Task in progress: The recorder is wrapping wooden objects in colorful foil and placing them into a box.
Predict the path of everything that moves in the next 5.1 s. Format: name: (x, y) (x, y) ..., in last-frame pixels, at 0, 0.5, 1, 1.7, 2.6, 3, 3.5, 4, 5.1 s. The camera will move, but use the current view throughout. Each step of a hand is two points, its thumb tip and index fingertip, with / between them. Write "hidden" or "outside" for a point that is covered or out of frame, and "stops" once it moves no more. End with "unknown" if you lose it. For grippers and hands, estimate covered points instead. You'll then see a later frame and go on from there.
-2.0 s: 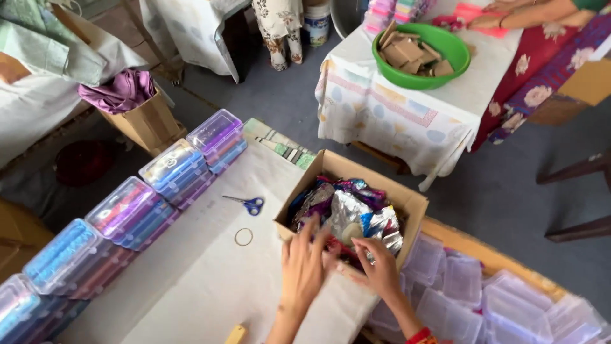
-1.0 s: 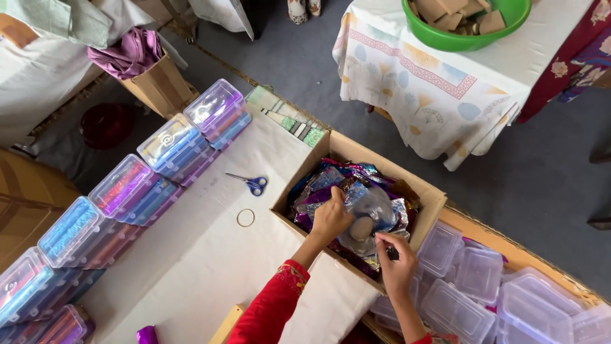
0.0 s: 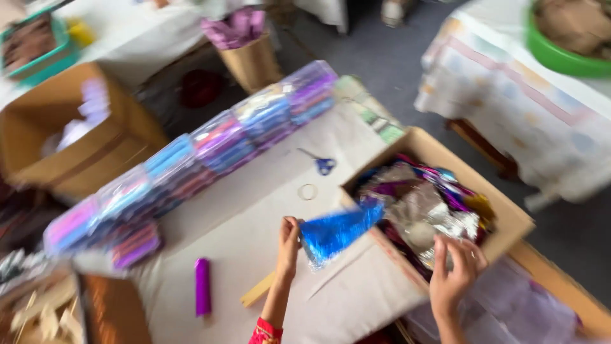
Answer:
blue foil sheet: (339, 232) (261, 307) (220, 332) (253, 338) (262, 319) (260, 301) (254, 301) (253, 289) (247, 290)
pale wooden block: (259, 290) (259, 290) (259, 290) (252, 292) (308, 287) (285, 307) (255, 333) (253, 323) (253, 313)
left hand: (293, 222)/(295, 223) (242, 296)/(235, 294) (205, 326)/(197, 325) (231, 343)/(228, 332) (254, 324)/(253, 310) (257, 308)/(247, 285) (246, 310)/(251, 297) (247, 306)/(251, 295) (254, 328)/(245, 312)
right hand: (431, 240)/(432, 237) (244, 333)/(235, 304) (218, 321)/(209, 311) (264, 283)/(257, 272) (316, 298)/(320, 282) (296, 313)/(298, 296) (274, 332)/(263, 317) (269, 325)/(260, 311) (262, 313)/(260, 296)

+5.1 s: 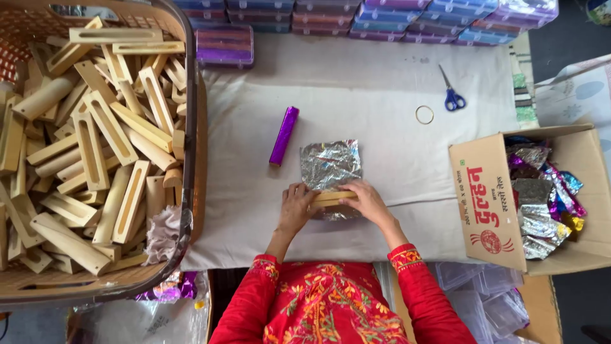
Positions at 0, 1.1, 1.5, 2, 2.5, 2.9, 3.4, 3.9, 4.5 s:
blue foil sheet: (331, 174) (329, 166) (326, 170) (327, 169) (331, 173) (332, 179) (331, 184) stops
left hand: (322, 210)/(319, 192) (323, 203)/(323, 193) (324, 201)/(322, 189) (325, 201)/(328, 185) (324, 200)/(329, 187) (326, 201)/(327, 187) (323, 207)/(319, 192) (310, 211)/(307, 188) (309, 209)/(303, 189)
right hand: (340, 202)/(340, 186) (339, 207)/(343, 186) (339, 196)/(339, 183) (339, 188)/(341, 180) (341, 201)/(341, 185) (341, 202)/(345, 186) (341, 206)/(342, 190) (342, 204)/(342, 189) (348, 205)/(347, 185)

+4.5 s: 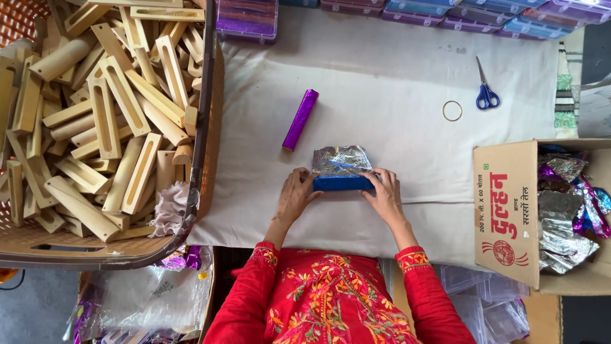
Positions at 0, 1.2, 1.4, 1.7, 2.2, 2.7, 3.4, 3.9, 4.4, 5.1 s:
blue foil sheet: (342, 172) (352, 178) (350, 180) (345, 183) (346, 184) (352, 180) (355, 179) (352, 159) (332, 118) (326, 125)
left hand: (320, 193)/(316, 172) (331, 182)/(332, 177) (327, 181)/(333, 178) (322, 183)/(333, 179) (329, 194)/(333, 181) (332, 182)/(333, 176) (334, 191)/(337, 173) (330, 173)/(331, 162) (318, 140)/(314, 135) (318, 146)/(314, 141)
right hand: (360, 192)/(362, 173) (360, 192)/(371, 167) (359, 190)/(375, 151) (358, 194)/(354, 173) (361, 188)/(356, 180) (355, 190)/(356, 177) (357, 186)/(354, 174) (365, 188)/(380, 171) stops

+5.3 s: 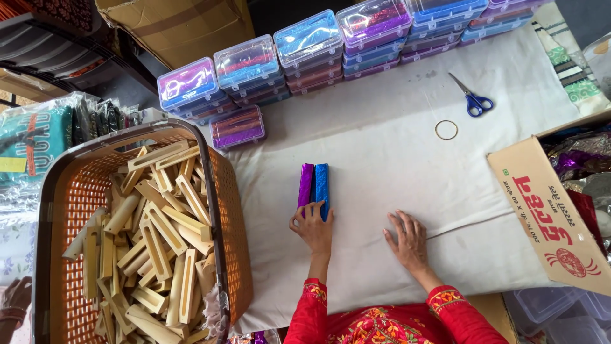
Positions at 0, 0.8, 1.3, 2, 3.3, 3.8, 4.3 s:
left hand: (332, 210)/(321, 203) (314, 208)/(300, 201) (316, 205)/(289, 198) (321, 199)/(293, 192) (382, 286)/(374, 237) (377, 284)/(365, 232) (369, 271)/(356, 219)

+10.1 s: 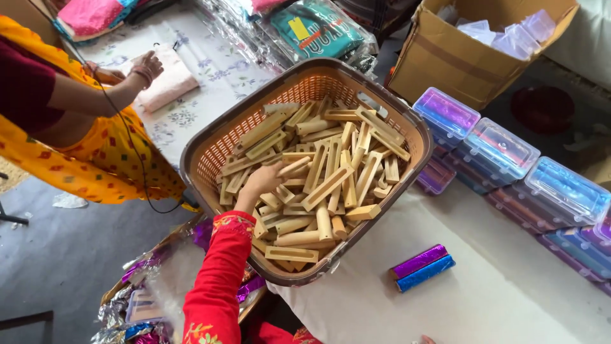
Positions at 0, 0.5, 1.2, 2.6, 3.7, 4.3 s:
darker slotted wooden block: hidden hidden hidden (318, 146) outside outside
pale slotted wooden block: hidden hidden hidden (307, 147) outside outside
left hand: (279, 173)/(278, 164) (364, 206)/(362, 184) (348, 231)/(330, 218) (320, 171)/(321, 163) outside outside

